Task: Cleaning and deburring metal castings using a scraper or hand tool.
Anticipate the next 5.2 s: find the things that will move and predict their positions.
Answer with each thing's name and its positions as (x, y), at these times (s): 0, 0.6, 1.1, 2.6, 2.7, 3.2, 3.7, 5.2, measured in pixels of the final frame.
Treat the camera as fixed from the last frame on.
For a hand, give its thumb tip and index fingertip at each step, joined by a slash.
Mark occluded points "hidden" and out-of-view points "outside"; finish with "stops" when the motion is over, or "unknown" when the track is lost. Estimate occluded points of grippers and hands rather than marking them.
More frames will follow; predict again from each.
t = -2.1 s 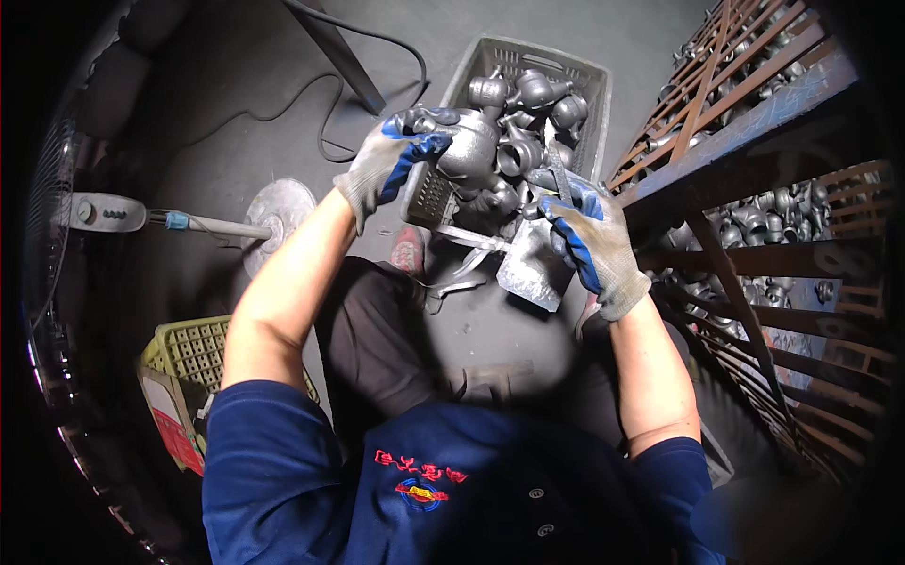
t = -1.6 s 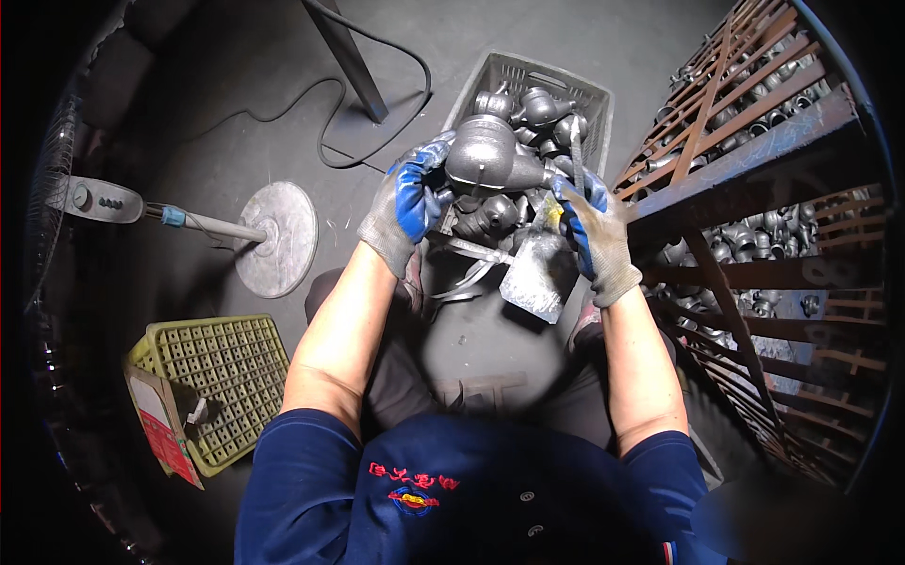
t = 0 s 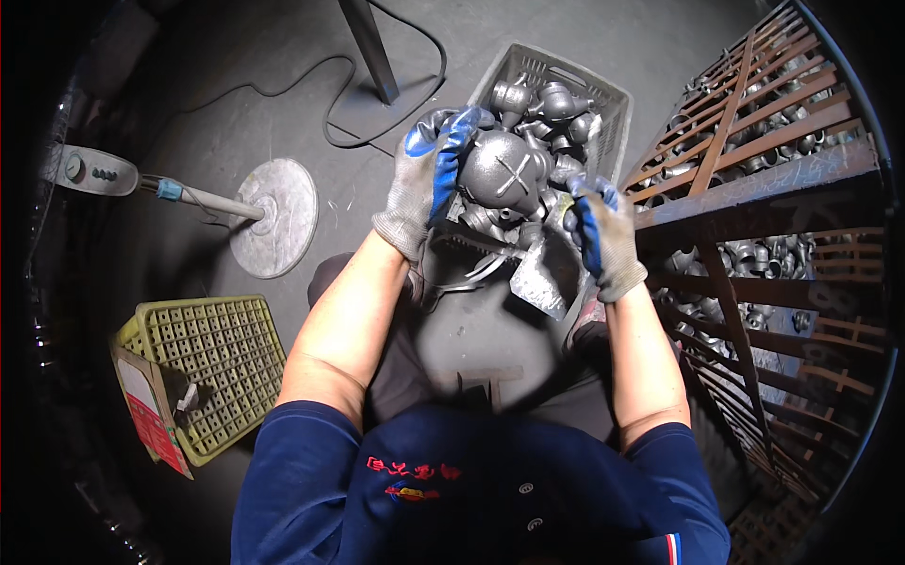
silver metal casting: (502, 169) (525, 213) (495, 166) (661, 397) (679, 429) (637, 462) hidden hidden
flat metal scraper: (591, 158) (636, 180) hidden (731, 426) (726, 435) (733, 433) (739, 432) (628, 227)
left hand: (463, 109)/(489, 120) (519, 177)/(521, 165) (462, 150)/(449, 98) (636, 324)/(650, 314) (626, 336)/(640, 310) (428, 144)/(455, 146) (497, 108)/(499, 114) (494, 153)/(489, 153)
right hand: (578, 175)/(570, 184) (572, 187)/(571, 175) (577, 199)/(574, 179) (700, 441)/(693, 425) (699, 448)/(697, 431) (649, 469)/(652, 471) (715, 430)/(712, 414) (603, 252)/(590, 239)

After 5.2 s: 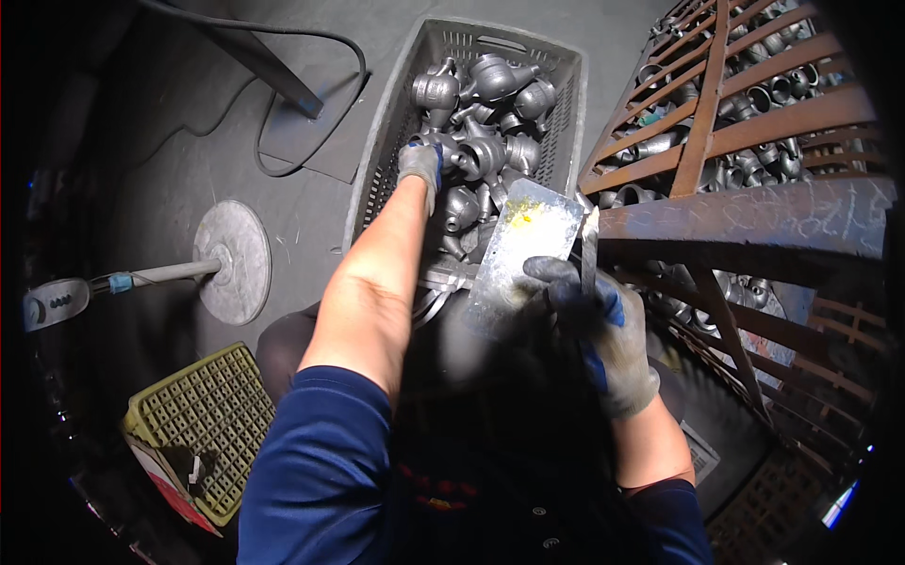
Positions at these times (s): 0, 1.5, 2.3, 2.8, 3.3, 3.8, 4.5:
silver metal casting: (437, 153) (424, 195) (424, 196) (460, 212) (446, 183) (415, 187) (410, 204)
flat metal scraper: (588, 254) (538, 152) (534, 166) hidden hidden hidden (541, 161)
left hand: (435, 150)/(431, 150) (311, 156)/(395, 142) (334, 158)/(386, 126) (351, 204)/(345, 178) (339, 203)/(376, 146) (326, 152)/(370, 130) (323, 162)/(375, 135)
right hand: (554, 297)/(539, 274) (522, 183)/(504, 171) (521, 197)/(497, 177) (536, 204)/(500, 215) (561, 177)/(534, 188) (512, 209)/(498, 202) (520, 201)/(504, 195)

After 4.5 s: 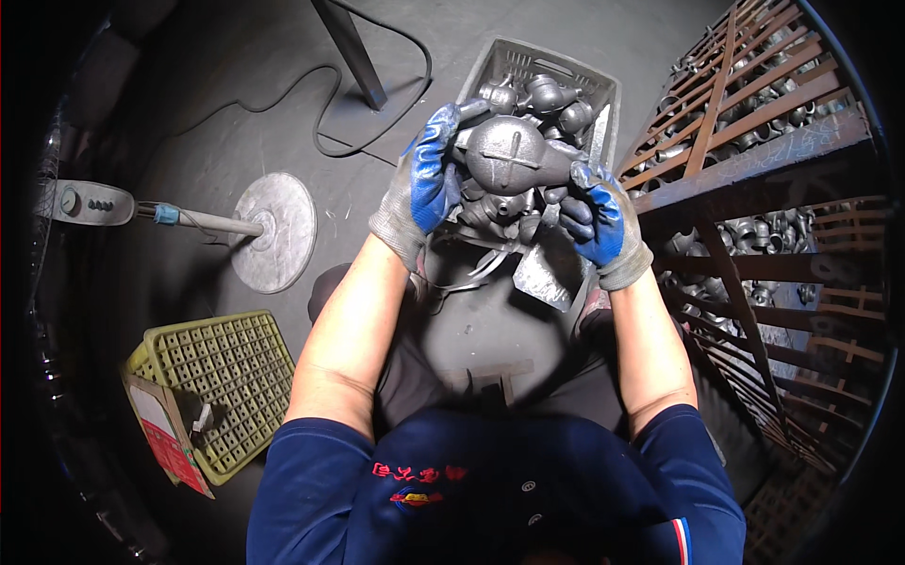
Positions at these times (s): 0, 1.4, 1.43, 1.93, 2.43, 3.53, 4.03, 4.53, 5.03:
silver metal casting: (508, 155) (517, 155) (519, 156) (535, 177) (524, 185) (490, 155) stops
flat metal scraper: (598, 141) (601, 143) (602, 144) (621, 130) (602, 123) (530, 182) stops
left hand: (451, 111)/(486, 104) (473, 126)/(486, 95) (474, 126)/(487, 95) (486, 146)/(514, 135) (477, 151)/(512, 150) (442, 132)/(485, 131) (448, 136)/(480, 133) stops
right hand: (582, 168)/(570, 164) (587, 170)/(578, 171) (588, 170)/(578, 171) (608, 162)/(584, 153) (592, 185)/(587, 140) (559, 236)/(552, 196) (561, 238)/(552, 199) (565, 239)/(553, 202) (569, 235)/(556, 199)

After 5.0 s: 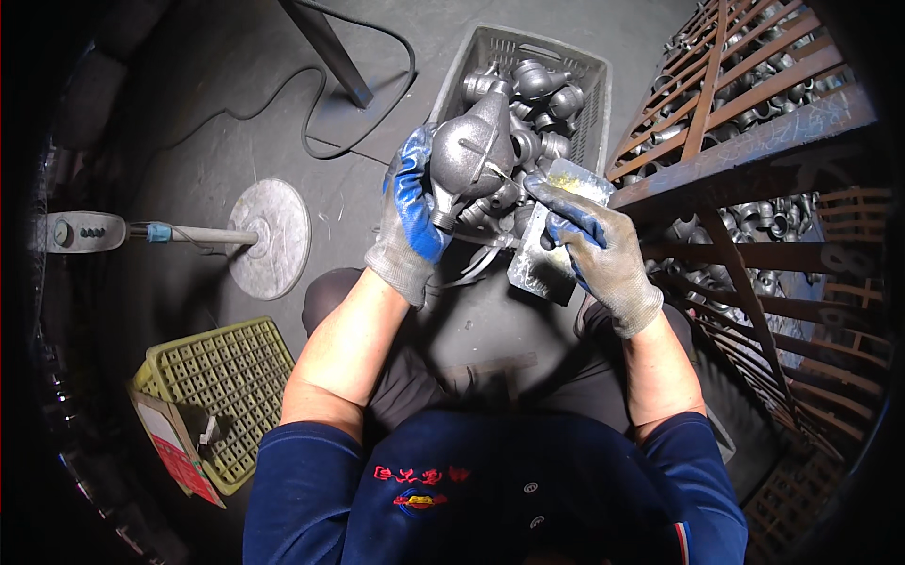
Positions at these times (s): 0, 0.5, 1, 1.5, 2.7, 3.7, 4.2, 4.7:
silver metal casting: (471, 154) (473, 156) (477, 158) (490, 165) (485, 161) (481, 160) (482, 160) (491, 158)
flat metal scraper: (513, 182) (523, 187) (511, 200) (518, 195) (522, 205) (514, 195) (529, 188) (575, 166)
left hand: (423, 134)/(455, 127) (425, 133)/(459, 127) (424, 134)/(468, 130) (440, 137)/(482, 134) (440, 136)/(473, 130) (432, 135)/(469, 130) (440, 127)/(493, 121) (444, 137)/(479, 129)
right hand: (557, 229)/(540, 191) (564, 233)/(540, 198) (558, 244)/(542, 212) (578, 236)/(565, 204) (558, 239)/(536, 214) (552, 238)/(542, 202) (564, 234)/(553, 190) (552, 206)/(557, 159)

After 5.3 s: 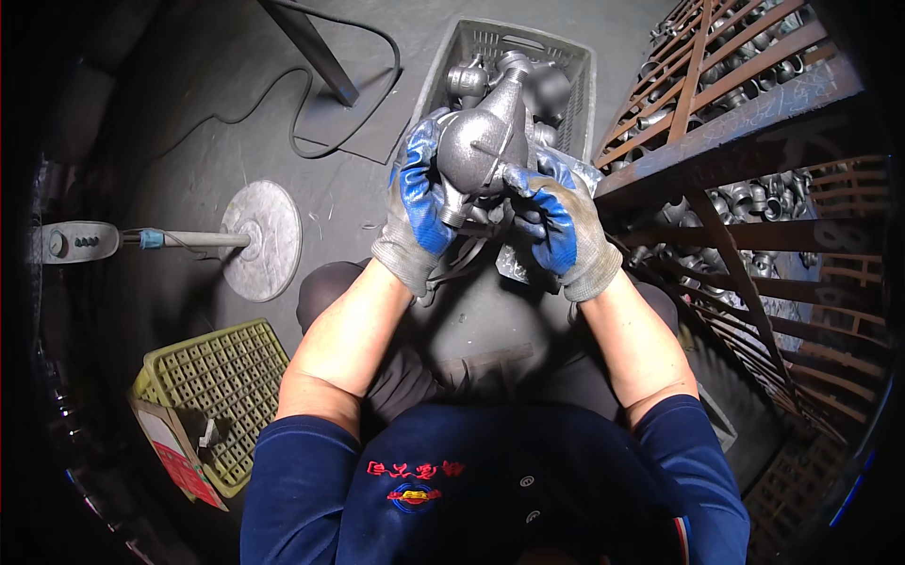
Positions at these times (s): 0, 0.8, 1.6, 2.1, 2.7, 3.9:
silver metal casting: (481, 147) (483, 147) (522, 180) (525, 171) (517, 174) (483, 137)
flat metal scraper: (546, 148) (532, 145) (619, 111) (622, 118) (614, 118) hidden
left hand: (480, 161)/(461, 116) (439, 130)/(459, 114) (478, 143)/(506, 137) (513, 171)/(512, 149) (500, 162)/(507, 153) (425, 120)/(441, 130)
right hand: (509, 185)/(510, 167) (505, 171)/(508, 142) (586, 130)/(560, 117) (577, 134)/(567, 125) (568, 133)/(566, 133) (568, 131)/(549, 146)

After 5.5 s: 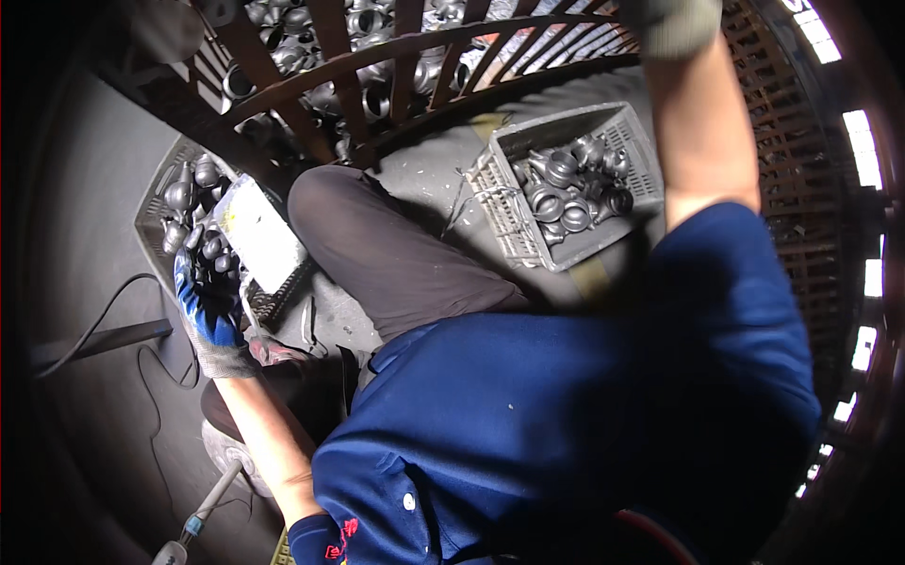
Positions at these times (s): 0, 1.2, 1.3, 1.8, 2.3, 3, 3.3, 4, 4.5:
silver metal casting: (557, 167) (559, 165) (549, 154) (427, 173) (389, 170) (395, 171) stops
flat metal scraper: hidden (567, 155) (566, 146) (492, 145) (463, 136) (439, 177) (438, 178) (467, 136) (442, 128)
left hand: (184, 249)/(200, 227) (384, 157)/(410, 155) (378, 154)/(406, 151) (434, 216)/(417, 150) (435, 204)/(364, 144) stops
right hand: outside (567, 177)/(564, 174) (565, 169)/(560, 160) (482, 177)/(466, 159) (501, 179)/(477, 133) (488, 205)/(469, 186) (490, 203)/(473, 187) (482, 185)/(472, 136) (426, 175)/(420, 147)

